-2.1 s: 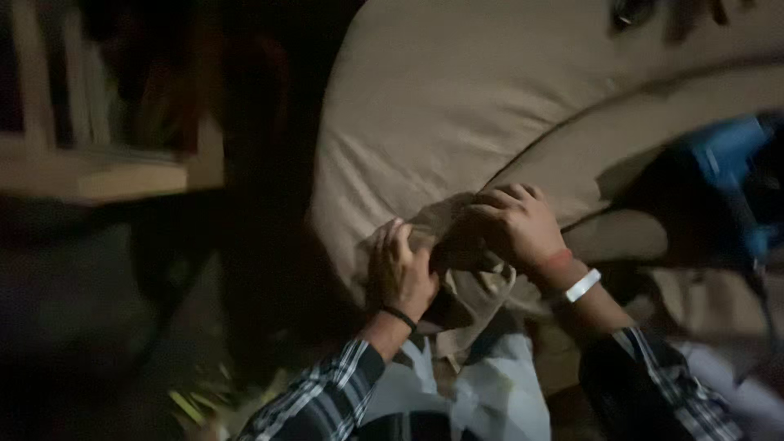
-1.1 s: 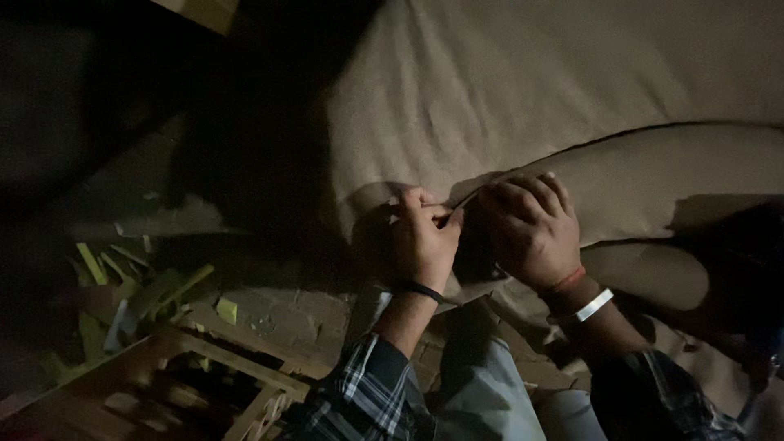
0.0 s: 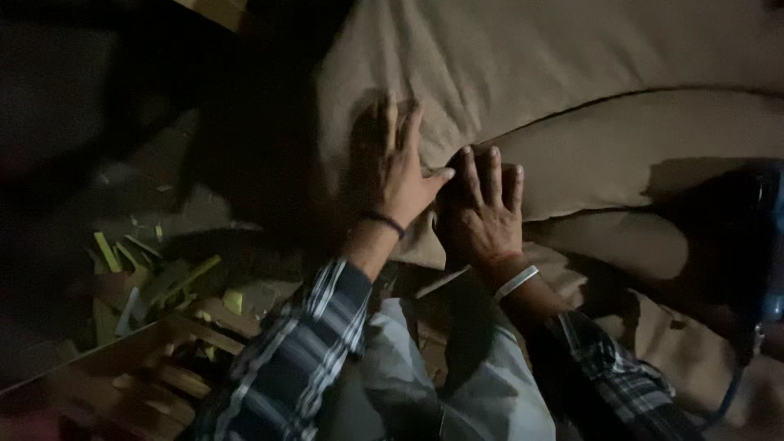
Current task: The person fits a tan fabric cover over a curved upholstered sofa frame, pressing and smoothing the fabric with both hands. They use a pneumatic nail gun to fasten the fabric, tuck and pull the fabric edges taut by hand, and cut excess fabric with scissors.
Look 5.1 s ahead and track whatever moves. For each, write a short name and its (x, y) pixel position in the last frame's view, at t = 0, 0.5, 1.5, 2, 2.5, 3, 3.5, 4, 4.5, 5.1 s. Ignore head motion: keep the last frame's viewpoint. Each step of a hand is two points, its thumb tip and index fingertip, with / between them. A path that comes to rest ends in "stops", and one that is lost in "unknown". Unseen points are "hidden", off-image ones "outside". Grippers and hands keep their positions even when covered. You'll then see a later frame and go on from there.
tan fabric sofa cover: (551, 123) (560, 112) (557, 116) (565, 110) (617, 79) (681, 83) stops
left hand: (442, 173)/(415, 108) (435, 168)/(412, 93) (433, 167)/(411, 99) (436, 167)/(413, 99) (429, 210)/(409, 145) (376, 222)/(379, 198) (394, 201)/(406, 194) (446, 274)/(456, 264) (492, 280)/(490, 265) (447, 269)/(450, 249)
right hand: (436, 218)/(445, 169) (441, 220)/(443, 184) (434, 229)/(425, 205) (428, 239)/(423, 202) (422, 229)/(421, 186) (559, 255)/(552, 241) (547, 425)/(554, 400) outside outside (781, 429)/(765, 399)

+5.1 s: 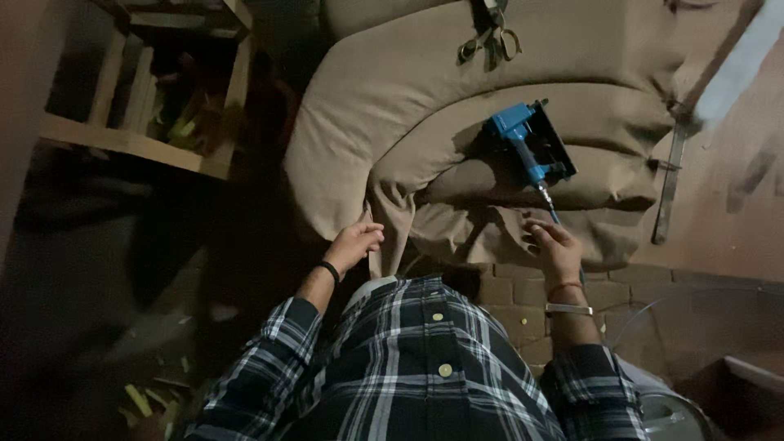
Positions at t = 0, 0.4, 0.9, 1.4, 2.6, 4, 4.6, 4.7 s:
large metal scissors: (494, 22) (494, 22) (494, 22) (494, 22) (494, 22) (467, 224) (423, 295) (417, 298)
tan fabric sofa cover: (459, 110) (459, 110) (459, 110) (459, 110) (459, 110) (443, 161) (423, 166) (416, 167)
left hand: (381, 232)/(384, 227) (380, 201)/(386, 200) (395, 193)/(404, 195) (412, 193)/(419, 193) (410, 193)/(409, 193) (403, 265)/(419, 252) (372, 222)/(381, 208) (399, 252)/(409, 232)
right hand: (531, 215)/(524, 209) (526, 224)/(522, 218) (520, 271)/(518, 263) (557, 234)/(556, 224) (548, 104)/(555, 94) (448, 242)/(454, 256) (408, 310)/(408, 323) (403, 313)/(402, 330)

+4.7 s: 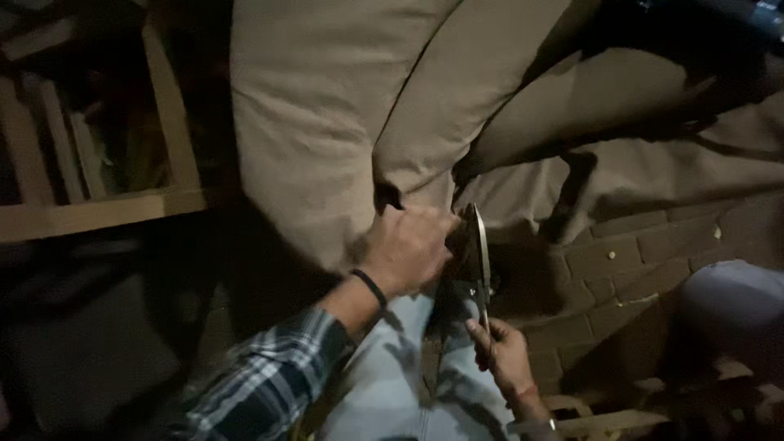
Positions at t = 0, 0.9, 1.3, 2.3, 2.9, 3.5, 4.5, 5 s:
large metal scissors: (481, 292) (472, 288) (475, 290) (468, 277) (455, 284) (473, 284) (481, 288) (461, 281)
tan fabric sofa cover: (423, 110) (429, 111) (431, 116) (434, 107) (433, 103) (437, 100) (435, 113) (437, 100)
left hand: (441, 249)/(447, 217) (412, 194)/(406, 190) (411, 198)/(411, 196) (410, 212)/(412, 209) (407, 206)/(411, 199) (409, 207)/(416, 194) (412, 208)/(419, 200) (408, 205)/(412, 196)
right hand: (470, 320)/(476, 340) (474, 318)/(471, 345) (478, 318)/(481, 350) (467, 295)/(480, 340) (433, 312)/(447, 322) (466, 313)/(462, 330) (475, 314)/(477, 340) (446, 308)/(435, 328)

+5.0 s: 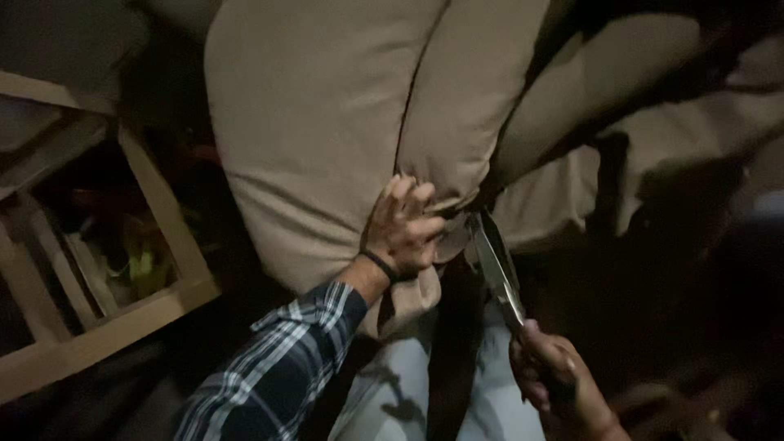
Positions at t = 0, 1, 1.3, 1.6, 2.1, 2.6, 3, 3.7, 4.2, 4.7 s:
large metal scissors: (511, 300) (482, 289) (477, 284) (477, 281) (527, 279) (519, 269) (512, 310) (516, 284) (532, 281) (508, 288)
left hand: (431, 235)/(433, 225) (433, 225)/(433, 213) (433, 222)/(432, 212) (434, 222)/(434, 211) (443, 234)/(438, 220) (447, 234)/(445, 222) (451, 224)/(441, 216) (446, 225)/(436, 224) (446, 240)/(438, 235) (442, 237)/(433, 229)
right hand: (503, 333)/(496, 358) (469, 319)/(472, 338) (458, 319)/(465, 329) (458, 314)/(470, 322) (521, 316)/(546, 311) (511, 301)/(528, 297) (493, 347)/(497, 358) (523, 312)/(520, 343) (553, 284)/(550, 333) (494, 326)/(516, 329)

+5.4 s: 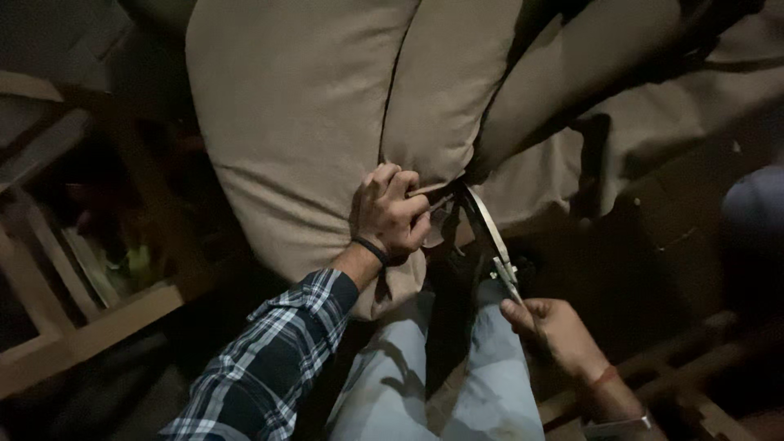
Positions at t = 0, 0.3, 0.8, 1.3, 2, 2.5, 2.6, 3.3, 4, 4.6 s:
tan fabric sofa cover: (410, 116) (413, 112) (423, 108) (425, 102) (413, 108) (412, 108) (413, 108) (415, 111) (414, 117) (409, 108)
left hand: (425, 216)/(418, 212) (431, 216)/(422, 210) (436, 226)/(428, 220) (434, 230)/(427, 223) (425, 220)/(418, 211) (429, 222)/(422, 211) (430, 221)/(423, 210) (432, 224)/(427, 214) stops
right hand: (505, 304)/(508, 330) (512, 303)/(511, 325) (532, 257)/(529, 308) (515, 293)/(530, 332) (479, 313)/(488, 319) (510, 302)/(508, 328) (510, 302)/(510, 330) (520, 307)/(526, 326) (517, 297)/(519, 326) (486, 320)/(517, 334)

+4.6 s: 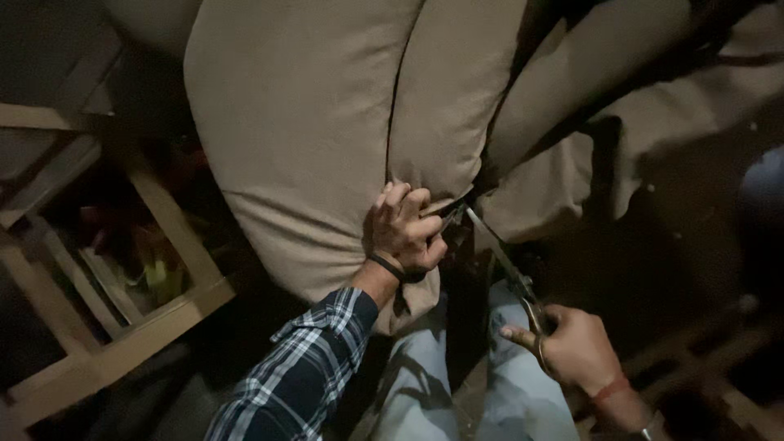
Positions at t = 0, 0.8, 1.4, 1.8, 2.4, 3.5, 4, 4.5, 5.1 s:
large metal scissors: (518, 284) (499, 274) (501, 269) (505, 263) (500, 254) (506, 267) (527, 262) (521, 253) (505, 252)
tan fabric sofa cover: (414, 123) (409, 120) (408, 115) (408, 117) (414, 110) (413, 107) (412, 99) stops
left hand: (439, 239)/(432, 229) (432, 227)/(420, 219) (432, 224)/(425, 215) (430, 222)/(424, 215) (431, 213)/(423, 205) (429, 179)/(417, 162) (431, 168)/(424, 157) (432, 182)/(421, 160) (418, 194)/(422, 158)
right hand: (505, 329)/(536, 341) (489, 314)/(504, 327) (488, 308)/(508, 312) (499, 299)/(514, 302) (494, 291)/(506, 290) (507, 308)/(516, 318) (523, 299)/(532, 300) (507, 290)/(521, 295) (493, 289)/(505, 308)

